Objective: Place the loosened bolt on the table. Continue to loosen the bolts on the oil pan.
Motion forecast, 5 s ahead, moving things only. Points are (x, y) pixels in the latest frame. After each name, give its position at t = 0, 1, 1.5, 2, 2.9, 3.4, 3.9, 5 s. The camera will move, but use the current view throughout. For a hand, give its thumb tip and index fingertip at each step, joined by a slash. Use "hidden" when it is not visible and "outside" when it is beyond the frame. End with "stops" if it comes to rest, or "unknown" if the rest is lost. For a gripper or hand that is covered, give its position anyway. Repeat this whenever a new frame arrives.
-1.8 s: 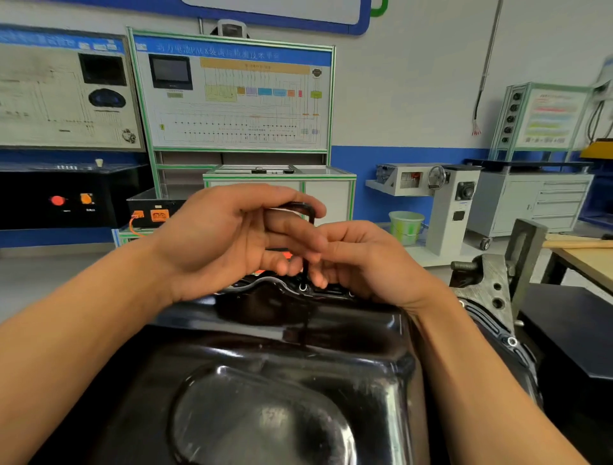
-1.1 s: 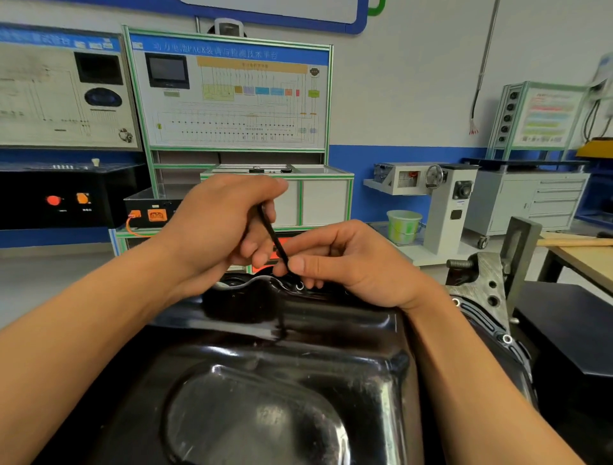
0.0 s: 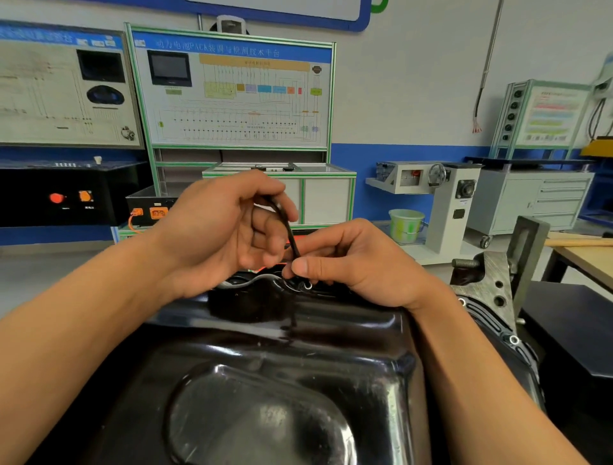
black L-shaped hex key: (290, 235) (308, 236) (360, 244) outside outside outside (444, 239) (369, 244)
left hand: (286, 186)/(291, 220) (292, 190)/(315, 215) (335, 180)/(355, 202) outside outside outside (486, 136)/(497, 190) (378, 228)/(383, 240)
right hand: (298, 269)/(286, 255) (298, 283)/(290, 277) (357, 306)/(336, 260) outside outside outside (426, 243)/(450, 277) (356, 266)/(367, 282)

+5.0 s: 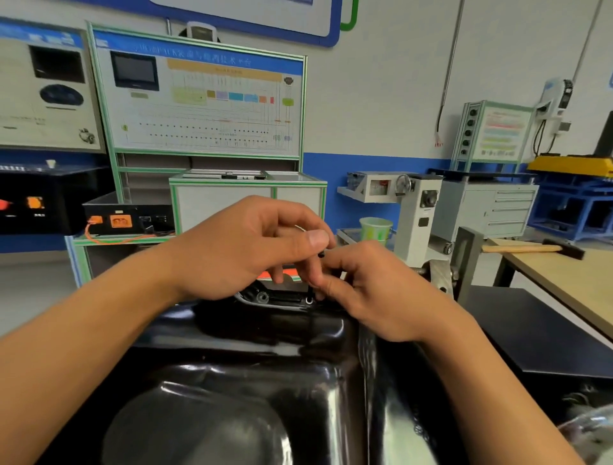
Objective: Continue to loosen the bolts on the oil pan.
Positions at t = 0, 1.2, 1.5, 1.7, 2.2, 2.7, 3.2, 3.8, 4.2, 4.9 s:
black L-shaped hex key: (320, 255) (303, 255) (319, 248) (325, 251) (315, 247) (315, 256) (318, 254) (318, 249) (315, 254) (315, 246)
left hand: (324, 241)/(332, 252) (337, 222)/(311, 265) (320, 229)/(343, 256) (346, 250)/(337, 255) (331, 253)/(330, 254) (328, 264)/(343, 259) (342, 272)/(320, 259) (345, 266)/(316, 254) (333, 257)/(344, 250) (326, 250)/(332, 251)
right hand: (310, 276)/(320, 293) (294, 280)/(297, 282) (304, 274)/(310, 284) (306, 269)/(314, 287) (302, 282)/(312, 284) (306, 279)/(293, 273) (303, 276)/(303, 278) (301, 281)/(309, 277) (311, 267)/(300, 267) (310, 266)/(304, 272)

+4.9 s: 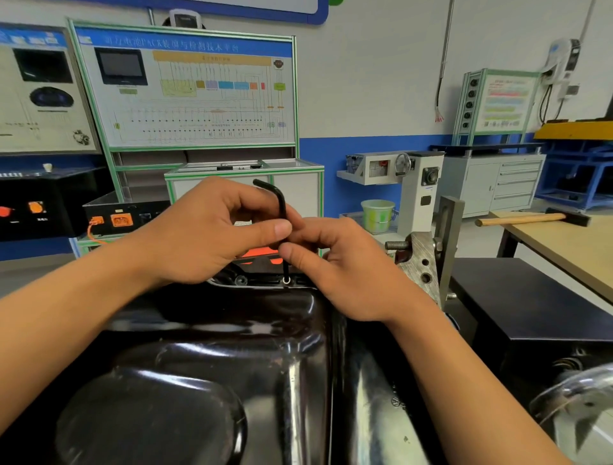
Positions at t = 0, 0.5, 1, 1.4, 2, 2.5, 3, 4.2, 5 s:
left hand: (290, 227)/(301, 229) (303, 231)/(292, 224) (309, 230)/(280, 223) (293, 225)/(309, 222) (296, 225)/(308, 217) (303, 235)/(289, 226) (305, 234)/(286, 228) (298, 231)/(291, 218) (304, 235)/(281, 228)
right hand: (282, 246)/(277, 252) (279, 251)/(282, 256) (273, 257)/(289, 261) (284, 246)/(282, 255) (284, 250)/(292, 268) (277, 259)/(283, 255) (274, 259)/(287, 261) (275, 259)/(286, 264) (273, 264)/(280, 260)

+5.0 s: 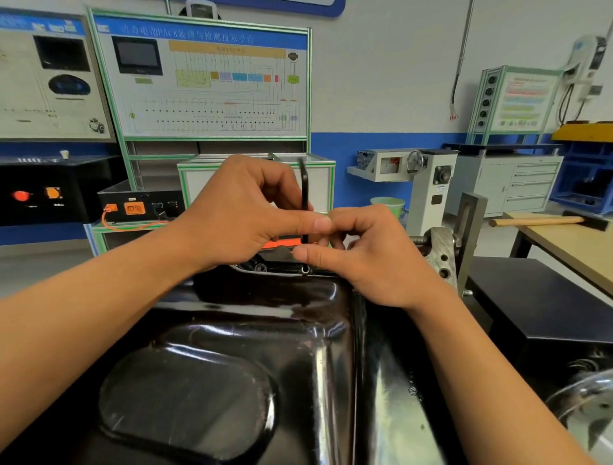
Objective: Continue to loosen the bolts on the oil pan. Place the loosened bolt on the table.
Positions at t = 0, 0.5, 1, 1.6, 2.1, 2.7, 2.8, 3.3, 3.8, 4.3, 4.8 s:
black L-shaped hex key: (305, 209) (303, 209) (296, 201) (327, 171) outside outside outside outside (483, 191) (381, 204) (369, 227)
small socket-head bolt: (306, 269) (302, 272) (312, 269) (375, 238) outside hidden hidden hidden hidden hidden hidden
left hand: (331, 224)/(306, 217) (332, 217)/(296, 212) (320, 181)/(289, 188) (326, 131)/(329, 149) outside outside outside outside (509, 164)/(514, 187) (393, 203)/(402, 197) (378, 231)/(387, 223)
right hand: (296, 252)/(303, 248) (322, 264)/(293, 268) (320, 273)/(301, 245) (354, 251)/(366, 227) outside unknown

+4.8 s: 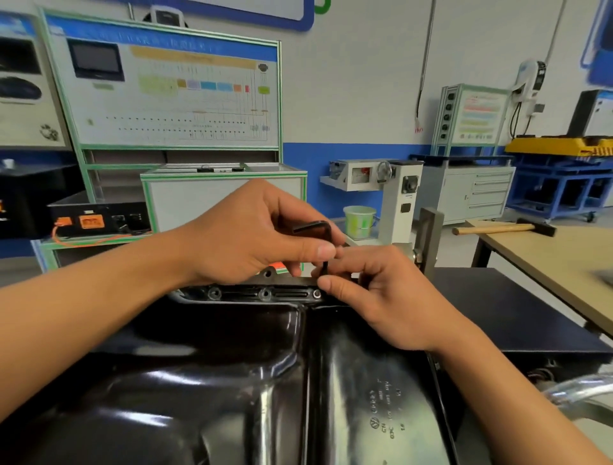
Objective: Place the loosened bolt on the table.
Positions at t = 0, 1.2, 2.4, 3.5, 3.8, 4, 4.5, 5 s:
black L-shaped hex key: (327, 247) (327, 258) (322, 246) (325, 238) (316, 243) (323, 237) stops
left hand: (333, 253)/(343, 244) (334, 261)/(338, 263) (343, 261)/(317, 257) (334, 274)/(311, 263) (326, 277)/(345, 267) (337, 275)/(326, 268) (325, 277)/(339, 266) (333, 275)/(343, 262)
right hand: (320, 276)/(321, 288) (313, 222)/(328, 233) (331, 258)/(332, 232) (312, 242)/(316, 239) (314, 239)/(301, 252) (307, 251)/(312, 235) (320, 238)/(300, 240) (318, 239)/(311, 244)

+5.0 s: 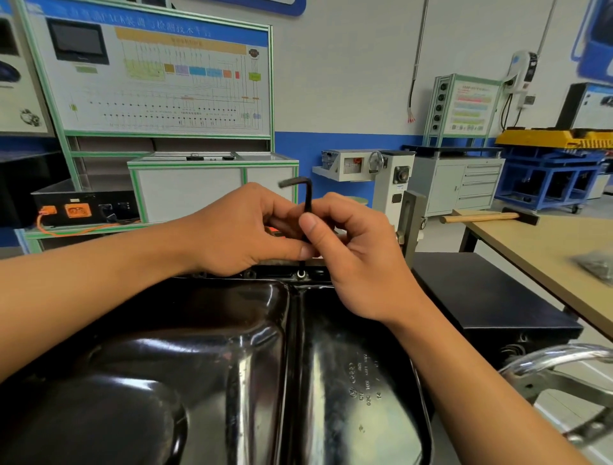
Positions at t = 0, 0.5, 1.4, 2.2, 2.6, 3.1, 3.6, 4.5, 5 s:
left hand: (315, 253)/(325, 242) (323, 256)/(304, 243) (313, 257)/(318, 246) (315, 255)/(329, 244) (321, 258)/(304, 249) (323, 258)/(296, 253) (316, 250)/(300, 249) (324, 252)/(312, 241) (328, 246)/(323, 246)
right hand: (301, 219)/(293, 223) (298, 219)/(305, 225) (302, 216)/(293, 220) (309, 219)/(294, 224) (299, 221)/(303, 219) (298, 224)/(306, 219) (296, 224)/(300, 215) (296, 213)/(311, 209) (294, 218)/(298, 208)

